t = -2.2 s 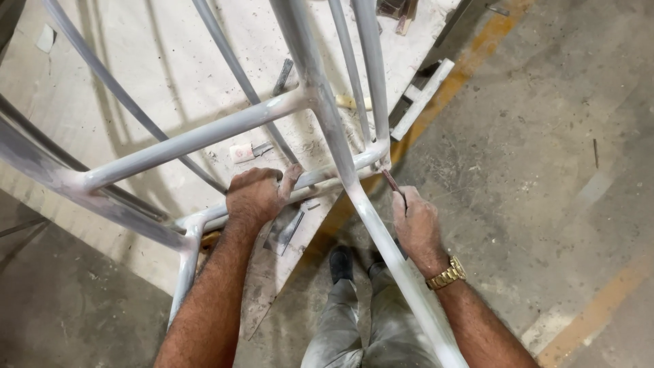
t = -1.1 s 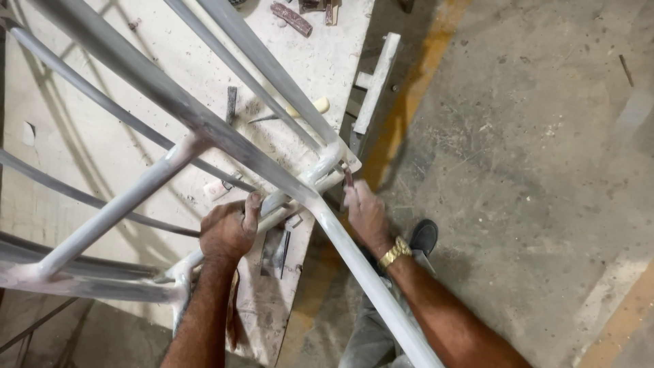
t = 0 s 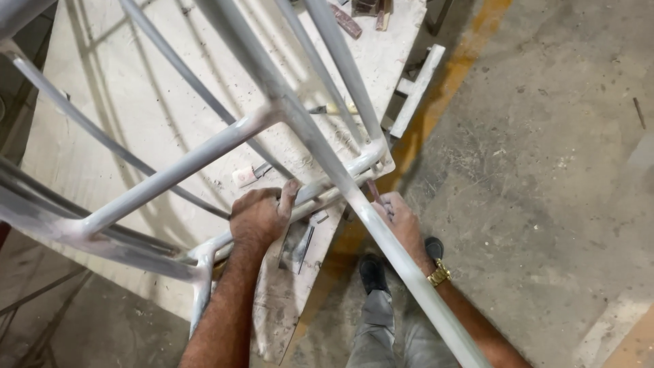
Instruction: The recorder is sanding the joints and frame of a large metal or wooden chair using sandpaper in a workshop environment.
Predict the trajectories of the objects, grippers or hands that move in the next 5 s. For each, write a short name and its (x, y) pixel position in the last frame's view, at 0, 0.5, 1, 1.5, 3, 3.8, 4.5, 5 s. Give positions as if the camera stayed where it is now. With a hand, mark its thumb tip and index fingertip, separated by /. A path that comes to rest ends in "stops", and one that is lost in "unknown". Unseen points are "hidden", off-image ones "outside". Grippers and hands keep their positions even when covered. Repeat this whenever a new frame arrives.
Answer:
folded reddish sandpaper: (374, 191) (371, 180) (389, 198) (401, 165) (396, 158) (397, 149) (386, 166) (384, 162)
gray tubular metal chair frame: (278, 108) (278, 110) (253, 109) (234, 106) (233, 108) (236, 111) (232, 123) (224, 127)
left hand: (295, 185)/(283, 202) (294, 188)/(284, 205) (298, 182)/(282, 199) (294, 180)/(282, 206) (286, 184)/(276, 207) (288, 184)/(275, 204) (287, 186)/(275, 204) (282, 189)/(275, 208)
right hand: (372, 205)/(378, 204) (373, 195)/(377, 201) (391, 208)/(385, 205) (400, 178)/(405, 157) (393, 174)/(400, 154) (395, 165)/(401, 146) (391, 170)/(395, 151) (389, 173)/(389, 156)

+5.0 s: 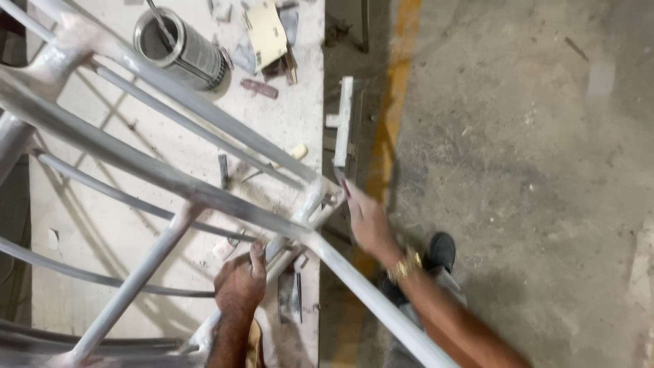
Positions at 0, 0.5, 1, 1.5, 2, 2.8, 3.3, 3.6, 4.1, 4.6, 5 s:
folded reddish sandpaper: (344, 188) (342, 178) (346, 180) (355, 191) (338, 181) (364, 199) (358, 183) (353, 182) stops
gray tubular metal chair frame: (194, 201) (195, 200) (190, 199) (179, 205) (176, 203) (149, 211) (150, 226) (154, 227) (166, 225) stops
left hand: (259, 240)/(262, 258) (259, 241)/(259, 261) (258, 242)/(256, 262) (254, 239)/(257, 265) (250, 241)/(247, 260) (245, 238)/(248, 265) (244, 244)/(245, 272) (245, 243)/(247, 269) (250, 243)/(249, 266) (246, 244)/(249, 268) (246, 246)/(250, 272)
right hand: (351, 197)/(348, 181) (352, 189)/(343, 174) (352, 191)/(347, 173) (358, 205)/(359, 185) (347, 186)/(338, 176) (371, 204)/(361, 195) (364, 189)/(356, 174) (360, 191)/(352, 173) (358, 192)/(352, 175) stops

